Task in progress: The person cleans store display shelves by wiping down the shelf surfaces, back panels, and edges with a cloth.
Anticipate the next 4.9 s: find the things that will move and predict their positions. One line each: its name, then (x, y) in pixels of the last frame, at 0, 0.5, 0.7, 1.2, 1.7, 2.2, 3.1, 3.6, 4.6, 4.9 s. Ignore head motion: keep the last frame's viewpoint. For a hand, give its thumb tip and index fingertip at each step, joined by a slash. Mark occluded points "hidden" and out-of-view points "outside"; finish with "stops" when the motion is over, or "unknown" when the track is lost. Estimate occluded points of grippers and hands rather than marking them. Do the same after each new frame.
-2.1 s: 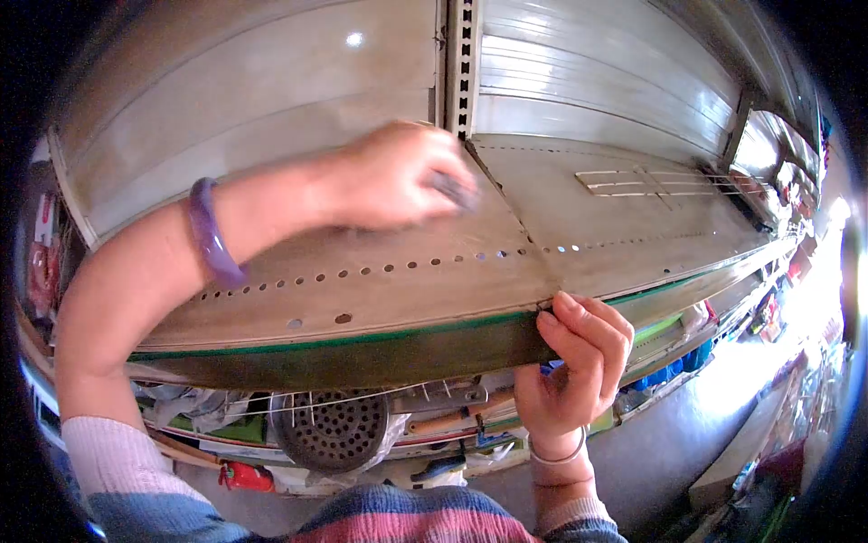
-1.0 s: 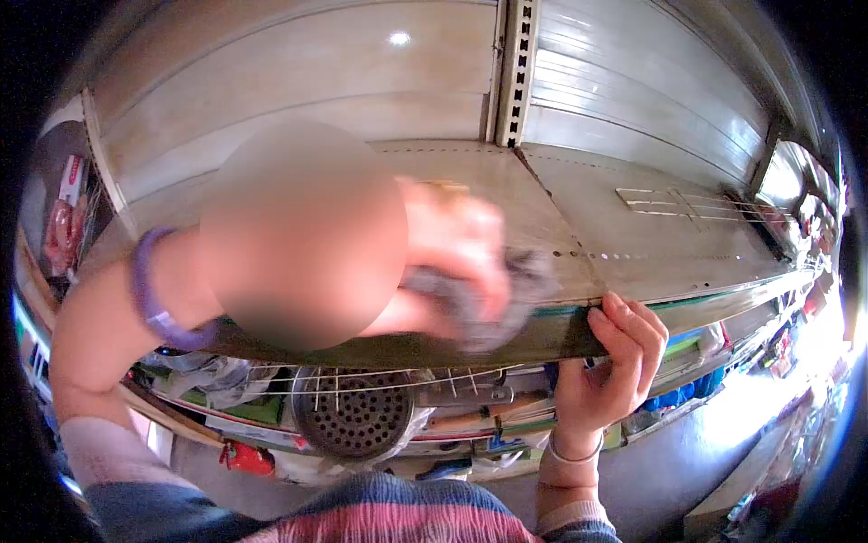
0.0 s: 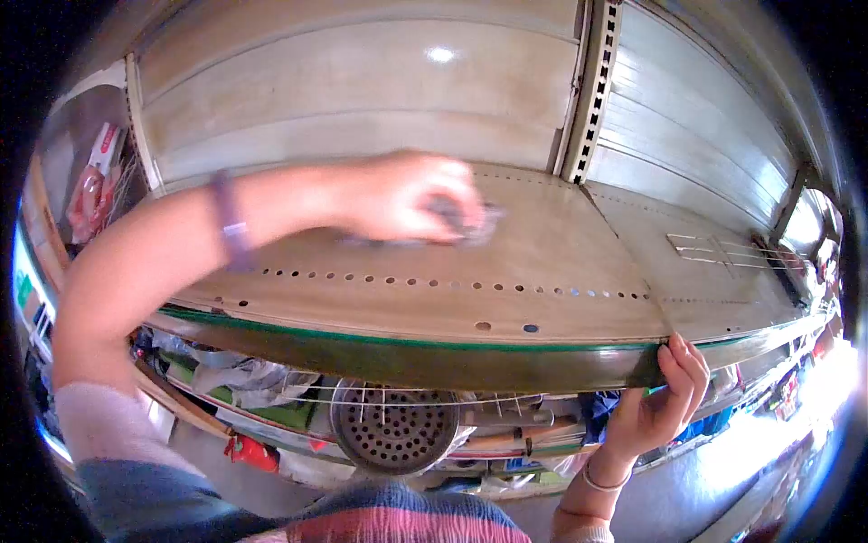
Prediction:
gray cleaning cloth: (464, 223) (312, 199) (534, 208) (346, 237) (263, 267) (352, 259) (454, 294) (286, 220) (185, 225) (351, 212)
left hand: (436, 239)/(454, 226) (313, 214)/(331, 201) (512, 226)/(526, 215) (324, 266)/(349, 250) (250, 297)/(261, 282) (306, 298)/(331, 292) (397, 317)/(430, 309) (271, 246)/(288, 232) (194, 240)/(208, 226) (323, 230)/(344, 218)
right hand: (647, 379)/(662, 352) (647, 381)/(663, 351) (648, 378)/(665, 352) (649, 364)/(663, 354) (650, 367)/(663, 351) (642, 367)/(662, 352) (648, 365)/(665, 350) (639, 362)/(667, 349) (649, 363)/(669, 348) (645, 364)/(668, 348)

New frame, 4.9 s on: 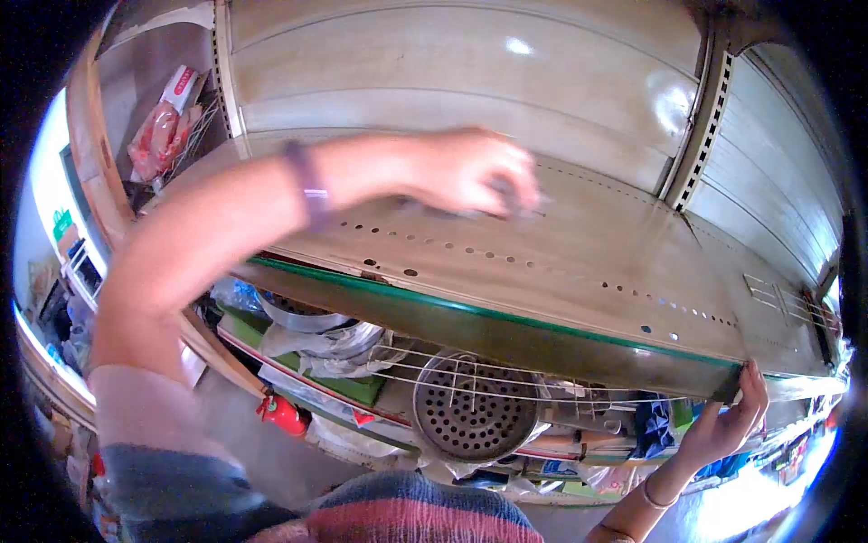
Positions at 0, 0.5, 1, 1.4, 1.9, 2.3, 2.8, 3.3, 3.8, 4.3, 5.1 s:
gray cleaning cloth: (507, 198) (357, 165) (312, 171) (582, 234) (455, 219) (439, 242) (283, 174) (310, 176) (336, 179) (397, 172) (262, 172)
left hand: (482, 211)/(506, 203) (363, 182)/(379, 171) (328, 181)/(345, 168) (577, 235)/(597, 228) (330, 142)/(356, 119) (238, 276)/(224, 204) (195, 230)/(194, 220) stops
right hand: (726, 383)/(745, 372) (725, 383)/(743, 373) (727, 385)/(744, 373) (722, 386)/(744, 372) (759, 384)/(779, 330) (407, 229)/(401, 191) (261, 171)/(273, 160) (288, 179)/(268, 176) (314, 172)/(287, 172) (377, 164)/(346, 163) (261, 171)/(247, 171)

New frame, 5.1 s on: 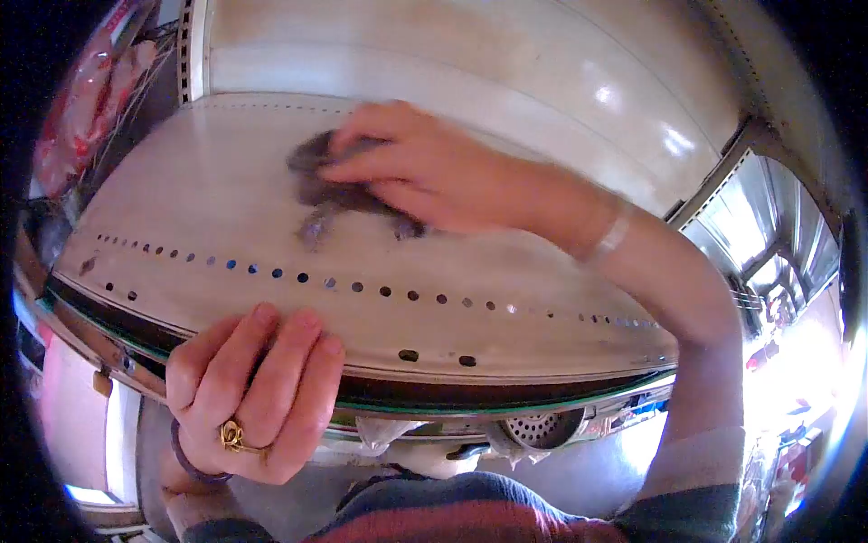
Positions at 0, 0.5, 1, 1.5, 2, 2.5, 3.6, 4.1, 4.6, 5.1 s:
gray cleaning cloth: (339, 183) (333, 163) (295, 223) (295, 230) (341, 212) (440, 249) (456, 284) (309, 280) (179, 264) (518, 249)
left hand: (307, 373)/(320, 348) (309, 377)/(321, 350) (305, 374)/(324, 351) (306, 376)/(324, 351) (307, 370)/(323, 354) (299, 387)/(307, 381) (301, 388)/(308, 387) (302, 393)/(303, 391) (294, 387)/(310, 382) (295, 376)/(322, 375)
right hand: (396, 201)/(350, 193) (369, 168)/(329, 157) (358, 227)/(298, 223) (347, 239)/(294, 232) (358, 215)/(310, 209) (455, 268)/(396, 248) (480, 340)/(419, 314) (257, 306)/(256, 292) (179, 266)/(181, 244) (529, 270)/(536, 260)

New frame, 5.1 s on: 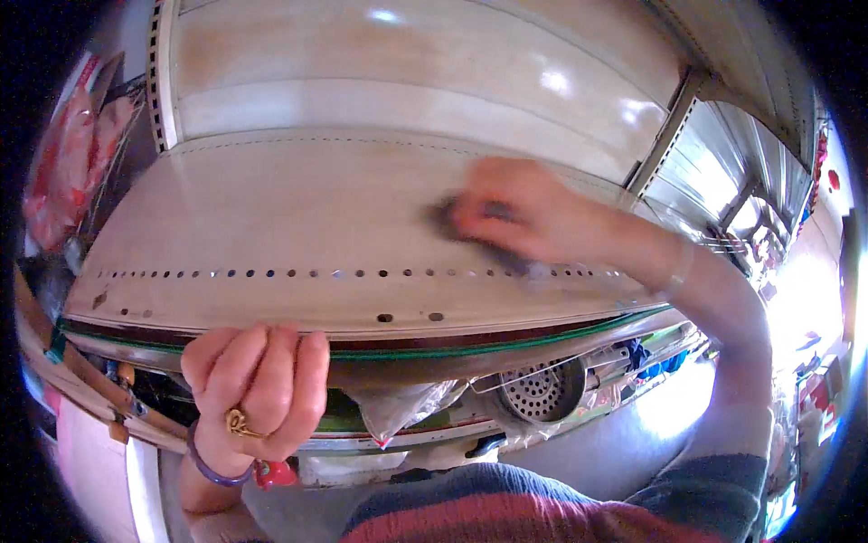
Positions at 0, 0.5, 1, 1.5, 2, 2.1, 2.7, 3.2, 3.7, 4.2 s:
gray cleaning cloth: (475, 227) (487, 224) (420, 201) (380, 278) (466, 297) (497, 301) (577, 282) (613, 280) (598, 273) (517, 282)
left hand: (294, 355)/(314, 343) (296, 355)/(310, 342) (295, 352)/(307, 339) (290, 360)/(301, 337) (274, 352)/(304, 335) (273, 351)/(303, 337) (274, 355)/(307, 332) (273, 360)/(304, 334) stops
right hand: (482, 239)/(486, 229) (495, 223)/(499, 215) (426, 187)/(431, 181) (473, 242)/(481, 237) (485, 296)/(488, 289) (506, 303)/(509, 294) (560, 292)/(558, 279) (600, 304)/(596, 286) (583, 290)/(587, 276) (538, 297)/(544, 282)

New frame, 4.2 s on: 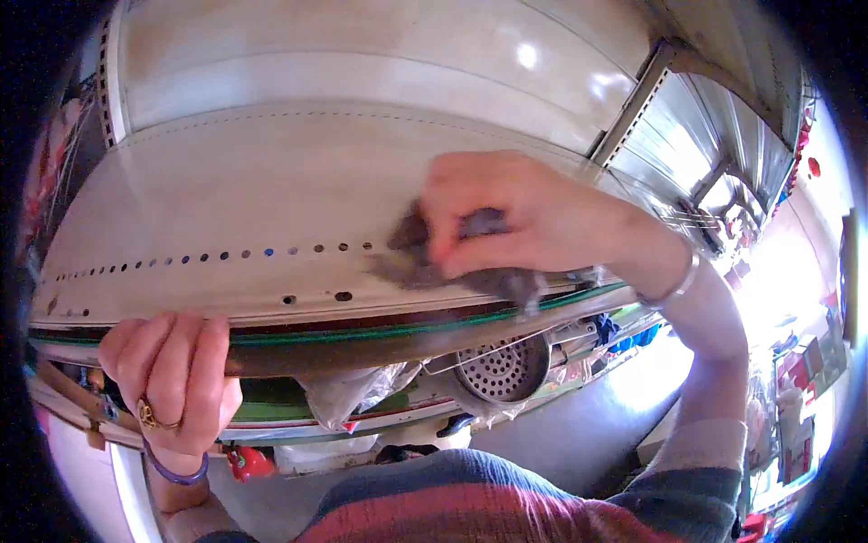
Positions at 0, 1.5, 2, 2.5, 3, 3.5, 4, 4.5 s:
gray cleaning cloth: (445, 254) (269, 114) (477, 205) (504, 199) (490, 188) (501, 191) (545, 226) (537, 234)
left hand: (197, 353)/(212, 318) (261, 421)/(202, 352) (418, 239)/(456, 194) (479, 204)/(488, 203) (480, 209)/(477, 202) (506, 189)/(502, 167) (539, 237)/(552, 228) (524, 242)/(545, 234)
right hand: (470, 271)/(478, 254) outside (658, 287)/(658, 270) (676, 307)/(680, 300) (679, 291)/(682, 287) (677, 294)/(679, 289) (675, 285)/(680, 271) (673, 289)/(680, 270)

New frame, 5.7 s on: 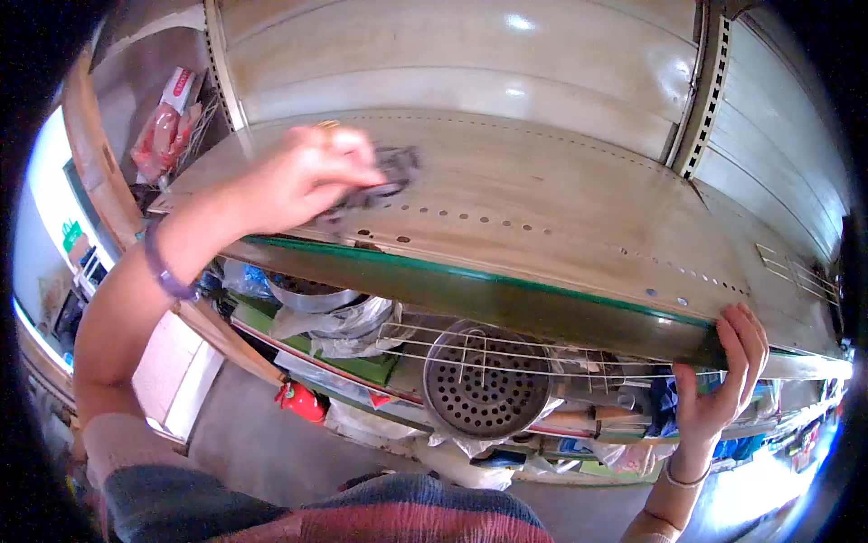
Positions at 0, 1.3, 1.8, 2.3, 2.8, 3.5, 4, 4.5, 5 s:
gray cleaning cloth: (377, 181) (404, 200) (442, 233) (556, 253) (642, 282) (632, 260) (576, 238) (574, 239) (469, 178)
left hand: (359, 188)/(392, 187) (352, 231)/(388, 230) (405, 242)/(449, 242) (496, 249)/(543, 253) (604, 274)/(640, 281) (584, 258)/(629, 275) (523, 245)/(583, 267) (524, 248)/(576, 266) (451, 185)/(485, 193)

